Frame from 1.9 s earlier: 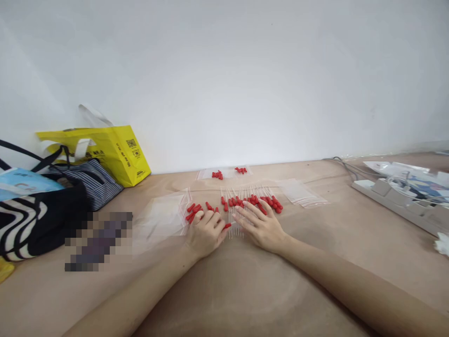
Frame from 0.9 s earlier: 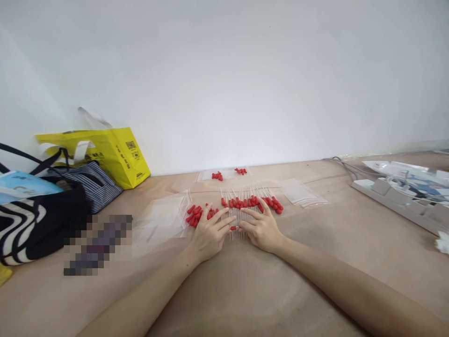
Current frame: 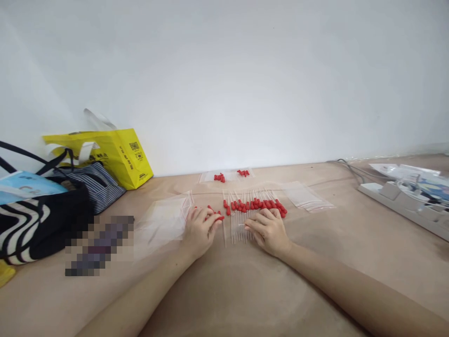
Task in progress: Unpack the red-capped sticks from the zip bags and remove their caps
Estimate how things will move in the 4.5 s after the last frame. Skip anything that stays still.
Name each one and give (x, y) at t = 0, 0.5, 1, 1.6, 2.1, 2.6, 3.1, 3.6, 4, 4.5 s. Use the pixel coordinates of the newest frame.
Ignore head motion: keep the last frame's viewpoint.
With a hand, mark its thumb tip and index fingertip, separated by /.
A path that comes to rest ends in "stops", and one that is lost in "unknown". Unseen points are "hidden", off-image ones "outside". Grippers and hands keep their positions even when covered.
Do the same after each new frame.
clear stick: (243, 225) (241, 214) hidden hidden hidden hidden hidden hidden hidden hidden
red cap: (220, 218) (201, 210) hidden hidden hidden hidden hidden hidden hidden hidden
clear stick: hidden hidden hidden hidden (252, 200) (237, 216) (239, 227) (239, 230) (251, 219) (259, 215)
red cap: hidden hidden hidden (260, 199) (254, 197) (227, 216) (232, 227) (231, 231) (215, 223) (193, 211)
left hand: (218, 220)/(220, 219) (210, 207)/(203, 209) (227, 248)/(215, 238) (229, 240)/(217, 235) (222, 225)/(220, 227) (232, 218)/(231, 223) (233, 228)/(233, 227) (228, 229)/(236, 229) (216, 224)/(224, 224) (204, 207)/(201, 207)
right hand: (248, 225)/(246, 224) (241, 213)/(241, 210) (223, 217)/(228, 208) (254, 202)/(259, 202) (254, 199)/(255, 203) (243, 225)/(241, 222) (246, 226)/(238, 226) (244, 228)/(242, 230) (254, 220)/(252, 222) (265, 216)/(263, 218)

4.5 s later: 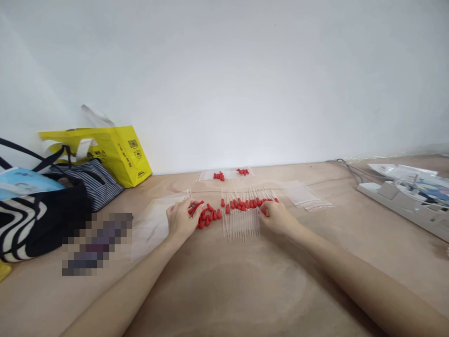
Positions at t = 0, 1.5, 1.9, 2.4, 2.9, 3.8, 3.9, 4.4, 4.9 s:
clear stick: hidden (273, 196) (239, 212) (238, 214) (240, 222) (240, 225) (239, 225) (245, 214) (251, 212)
red cap: hidden (278, 199) (246, 206) (226, 216) (235, 222) (234, 225) (234, 225) (224, 218) (194, 203)
left hand: (203, 205)/(200, 206) (203, 196)/(201, 201) (241, 215)/(244, 214) (226, 218)/(227, 218) (234, 223)/(239, 216) (229, 225)/(238, 227) (228, 225)/(238, 226) (222, 218)/(227, 216) (203, 202)/(199, 202)
right hand: (264, 215)/(263, 217) (279, 199)/(281, 208) (252, 205)/(250, 211) (247, 216)/(249, 213) (247, 221)/(239, 221) (245, 224)/(241, 224) (245, 224)/(241, 224) (249, 216)/(247, 216) (252, 213)/(251, 204)

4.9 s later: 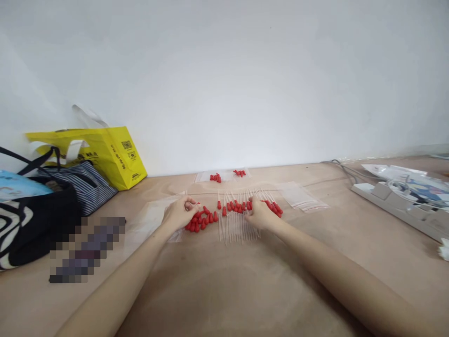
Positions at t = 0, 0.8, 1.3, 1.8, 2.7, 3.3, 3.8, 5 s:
clear stick: hidden hidden (269, 193) (234, 215) (240, 226) (239, 227) (239, 226) (256, 210)
red cap: hidden hidden hidden (227, 218) (235, 226) (233, 227) (233, 227) (186, 207)
left hand: (199, 205)/(195, 205) (215, 218)/(208, 225) (216, 220)/(214, 224) (228, 220)/(229, 215) (233, 226)/(237, 224) (227, 228)/(234, 229) (228, 229)/(232, 229) (192, 206)/(187, 207)
right hand: (249, 216)/(248, 206) (275, 202)/(280, 206) (272, 197)/(271, 201) (231, 214)/(234, 215) (244, 224)/(239, 225) (243, 226)/(240, 228) (243, 226)/(240, 228) (257, 206)/(258, 200)

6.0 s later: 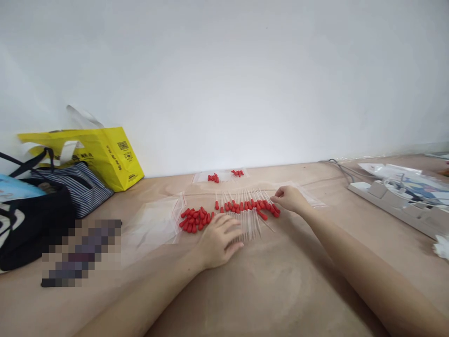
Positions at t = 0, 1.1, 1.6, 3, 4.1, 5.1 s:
clear stick: hidden (256, 194) (230, 213) (242, 220) (251, 217) hidden
red cap: hidden (261, 190) (228, 225) (208, 222) (182, 211) hidden
left hand: (242, 243)/(245, 235) (260, 233)/(264, 227) (229, 212)/(235, 222) (209, 226)/(217, 224) (190, 208)/(186, 212) (206, 214)/(204, 215)
right hand: (271, 198)/(275, 199) (261, 195)/(258, 192) (233, 231)/(224, 226) (242, 223)/(240, 225) (251, 213)/(253, 214) (260, 205)/(260, 206)

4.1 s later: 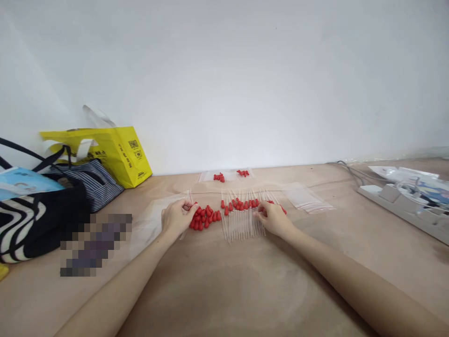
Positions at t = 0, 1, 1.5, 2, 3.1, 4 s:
red cap: hidden (265, 203) (236, 228) (219, 236) hidden hidden
clear stick: hidden hidden hidden hidden (256, 207) (240, 226)
red cap: hidden hidden hidden hidden (265, 203) (233, 226)
left hand: (197, 205)/(193, 209) (213, 211)/(210, 213) (234, 214)/(235, 228) (219, 223)/(217, 233) (222, 223)/(219, 227) (230, 226)/(236, 224)
right hand: (257, 213)/(259, 214) (266, 204)/(266, 206) (242, 230)/(237, 225) (274, 220)/(279, 227) (263, 208)/(267, 213) (245, 225)/(241, 227)

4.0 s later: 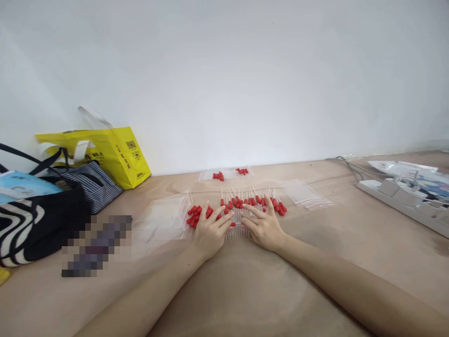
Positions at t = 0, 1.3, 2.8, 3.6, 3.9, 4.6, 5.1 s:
red cap: (233, 225) (223, 222) hidden hidden hidden hidden hidden
clear stick: hidden hidden hidden hidden (283, 188) (237, 205) (241, 222)
red cap: hidden hidden hidden (281, 202) (285, 196) (228, 214) (236, 223)
left hand: (229, 225)/(236, 222) (219, 223)/(227, 224) (196, 201)/(192, 206) (229, 226)/(229, 228) (229, 226)/(231, 228) (228, 216)/(227, 219) (235, 224)/(237, 220)
right hand: (244, 223)/(241, 225) (246, 220)/(244, 222) (277, 200)/(278, 200) (281, 204)/(283, 200) (286, 195)/(290, 190) (242, 219)/(241, 220) (246, 222)/(238, 221)

